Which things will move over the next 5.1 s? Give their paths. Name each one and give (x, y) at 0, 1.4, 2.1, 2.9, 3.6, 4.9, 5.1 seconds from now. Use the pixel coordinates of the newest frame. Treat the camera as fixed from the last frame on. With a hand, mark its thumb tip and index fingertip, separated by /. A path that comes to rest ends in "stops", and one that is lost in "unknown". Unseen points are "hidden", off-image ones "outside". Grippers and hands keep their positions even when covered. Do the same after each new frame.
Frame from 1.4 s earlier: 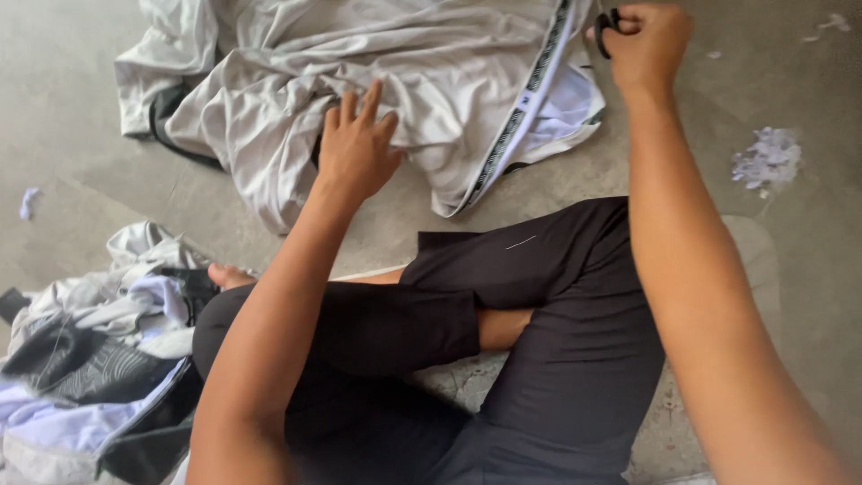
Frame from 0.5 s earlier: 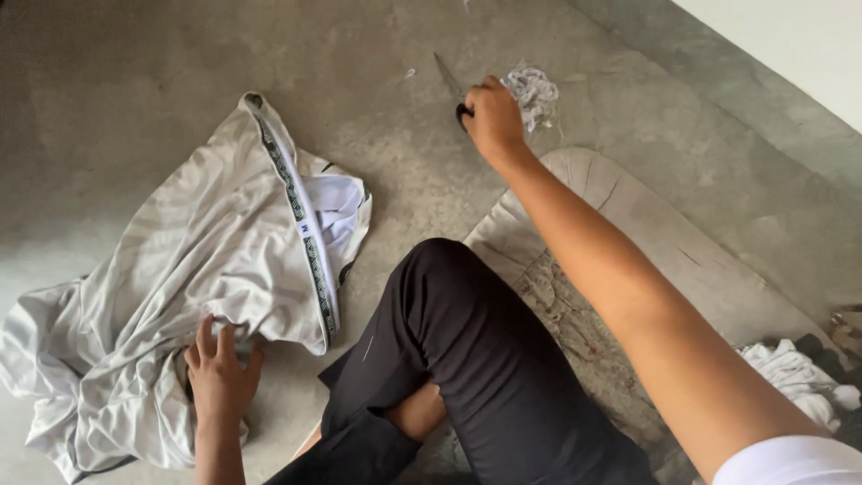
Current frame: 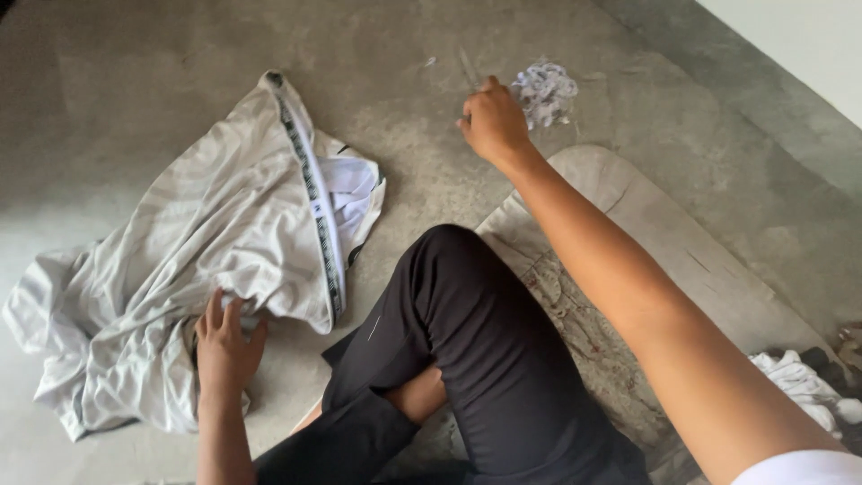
black-handled scissors: (473, 81) (493, 96) stops
grey swirl-patterned shirt with black collar: (209, 263) (165, 308) (187, 310) (231, 282) (227, 286) (220, 267) (211, 265)
left hand: (262, 326)/(241, 300) (9, 463)/outside (85, 428)/(116, 419) (168, 372)/(163, 384) (186, 344)/(177, 365) (264, 100)/(268, 88) (263, 105)/(262, 100)
right hand: (459, 122)/(467, 122) (318, 152)/(324, 143) (366, 192)/(373, 200) (361, 184)/(376, 178) (374, 210)/(389, 216) (349, 194)/(368, 201) (347, 196)/(373, 205)

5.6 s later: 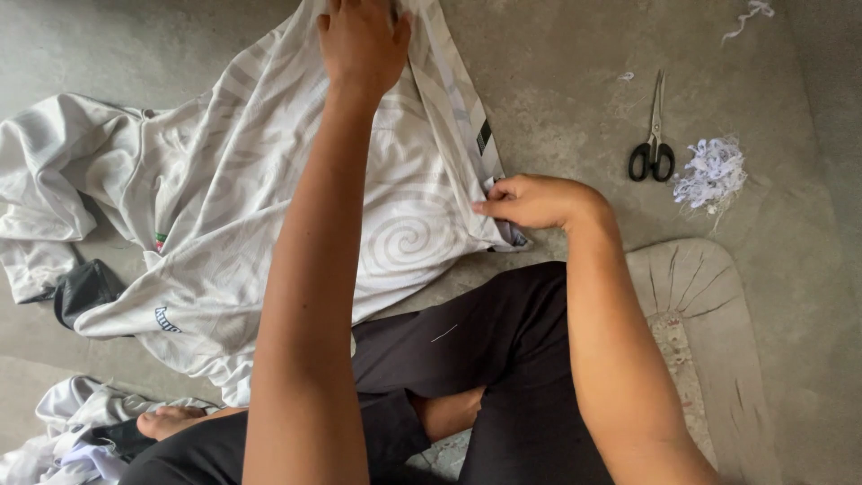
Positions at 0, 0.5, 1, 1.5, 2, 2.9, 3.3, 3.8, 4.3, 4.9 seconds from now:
grey swirl-patterned shirt with black collar: (276, 195) (322, 192) (305, 199) (296, 194) (284, 159) (269, 186) (248, 217) (254, 253) (268, 240) (296, 207)
left hand: (402, 13)/(380, 4) (377, 42)/outside (257, 153)/(238, 125) (180, 176)/(146, 141) (174, 133)/(139, 112) (198, 314)/(194, 293) (45, 371)/(58, 368) (88, 392)/(79, 413) (233, 388)/(199, 374) (189, 313)/(182, 326)
right hand: (470, 206)/(492, 221) (502, 167)/(544, 182) (511, 168)/(516, 185) (410, 113)/(418, 67) (403, 46)/(416, 10) (487, 247)/(518, 212) (499, 162)/(510, 137) (506, 203)/(500, 167) (493, 224)/(516, 204) (491, 177)/(519, 164)

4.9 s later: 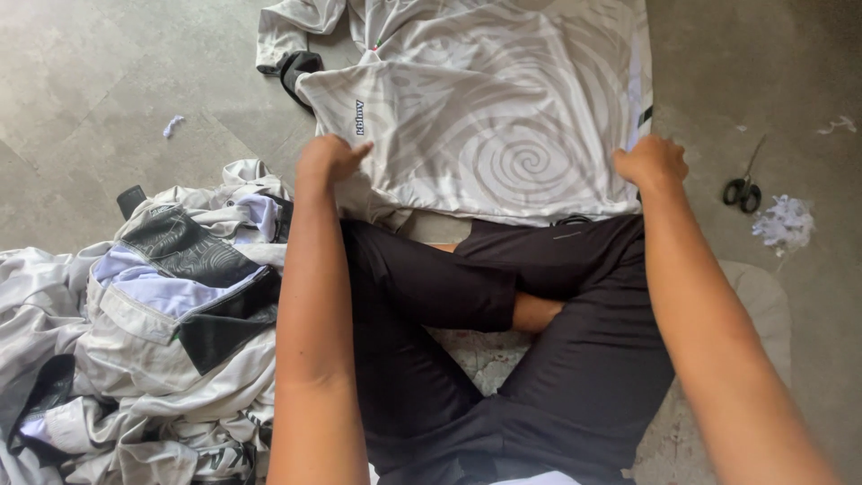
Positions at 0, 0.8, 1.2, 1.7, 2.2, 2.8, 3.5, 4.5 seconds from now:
grey swirl-patterned shirt with black collar: (478, 108) (463, 89) (447, 88) (443, 91) (448, 99) (466, 98) (500, 98) (523, 100)
left hand: (369, 144)/(346, 160) (317, 94)/(304, 87) (295, 94)/(287, 73) (280, 68)/(276, 90) (283, 71)/(293, 94) (269, 129)/(266, 121) (294, 91)/(276, 96) (376, 108)/(348, 93)
right hand: (617, 152)/(637, 156) (375, 47)/(356, 46) outside outside (443, 12)/outside (538, 52)/(552, 24) (645, 102)/(672, 107) (632, 102)/(661, 73)

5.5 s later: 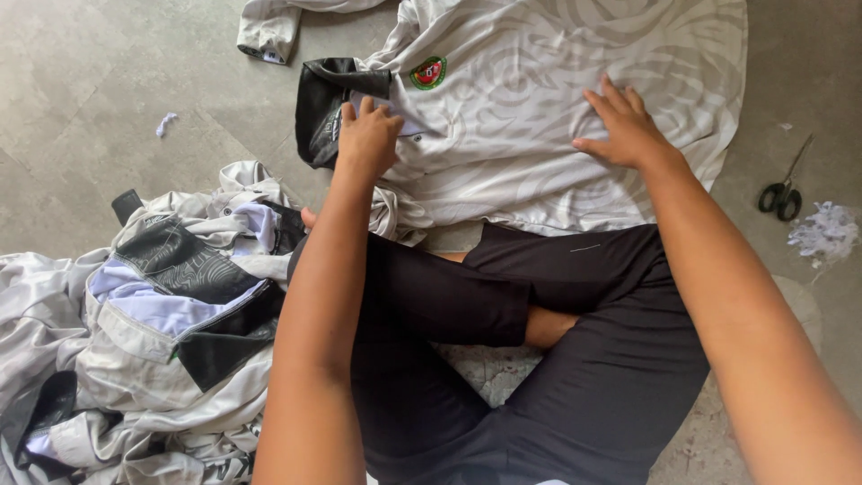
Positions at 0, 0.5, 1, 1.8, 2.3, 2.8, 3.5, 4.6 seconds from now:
left hand: (394, 154)/(396, 131) (418, 156)/(402, 137) (421, 154)/(419, 143) (423, 144)/(422, 133) (417, 129)/(415, 119) (412, 127)/(415, 127) (409, 126)/(424, 106) (419, 129)/(417, 114)
right hand: (576, 144)/(588, 90) (515, 143)/(522, 114) (428, 136)/(430, 131) (439, 122)/(439, 102) (432, 117)/(433, 91) (429, 119)/(430, 86) (424, 129)/(417, 98) (424, 125)/(420, 121)

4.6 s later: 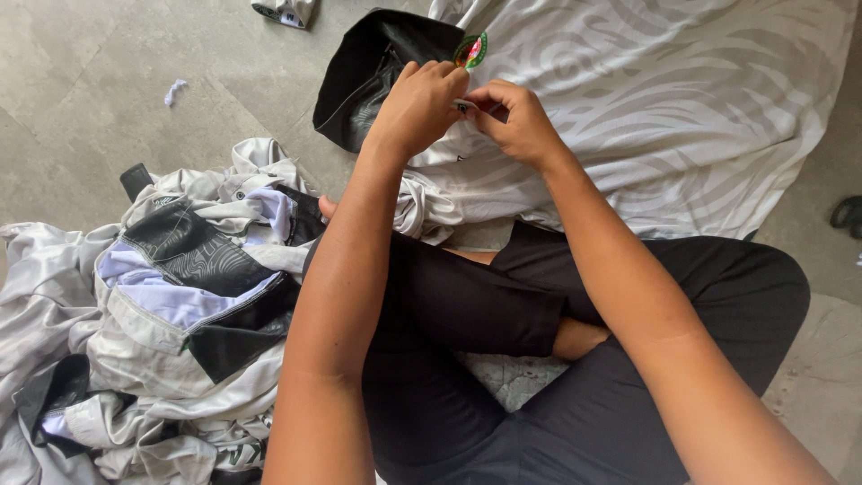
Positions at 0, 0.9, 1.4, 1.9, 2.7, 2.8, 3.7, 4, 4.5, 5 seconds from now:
grey swirl-patterned shirt with black collar: (606, 100) (613, 89) (613, 88) (615, 87) (616, 86) (615, 85) (612, 88) (612, 90) (606, 93) (606, 92)
left hand: (457, 113)/(457, 97) (455, 102)/(447, 104) (453, 100)/(451, 94) (452, 95)/(452, 90) (485, 98)/(475, 92) (476, 87)/(470, 89) (431, 99)/(410, 62) (431, 100)/(426, 100) (442, 91)/(439, 98) (438, 78)/(440, 76)
right hand: (465, 112)/(460, 106) (466, 104)/(465, 102) (473, 99)/(474, 102) (468, 94)/(473, 111) (491, 77)/(490, 82) (486, 77)/(487, 84) (489, 80)/(486, 78) (489, 87)/(480, 84) (455, 85)/(455, 76) (469, 75)/(462, 64)

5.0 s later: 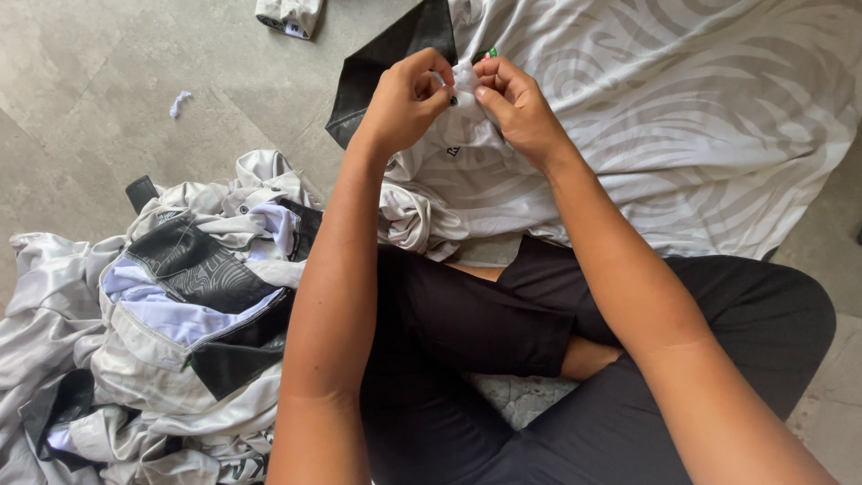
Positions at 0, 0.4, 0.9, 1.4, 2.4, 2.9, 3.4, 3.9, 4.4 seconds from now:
left hand: (444, 95)/(446, 93) (454, 109)/(461, 94) (463, 98)/(464, 81) (452, 96)/(448, 100) (458, 105)/(451, 90) (464, 112)/(478, 86) (465, 97)/(458, 96) (455, 83)/(444, 105) (457, 78)/(453, 95)
right hand: (476, 90)/(469, 80) (466, 80)/(471, 79) (474, 77)/(469, 80) (460, 99)/(465, 92) (461, 103)/(466, 98) (466, 109)/(473, 107) (468, 96)/(469, 88) (470, 85)/(475, 85) (476, 84)/(471, 83)

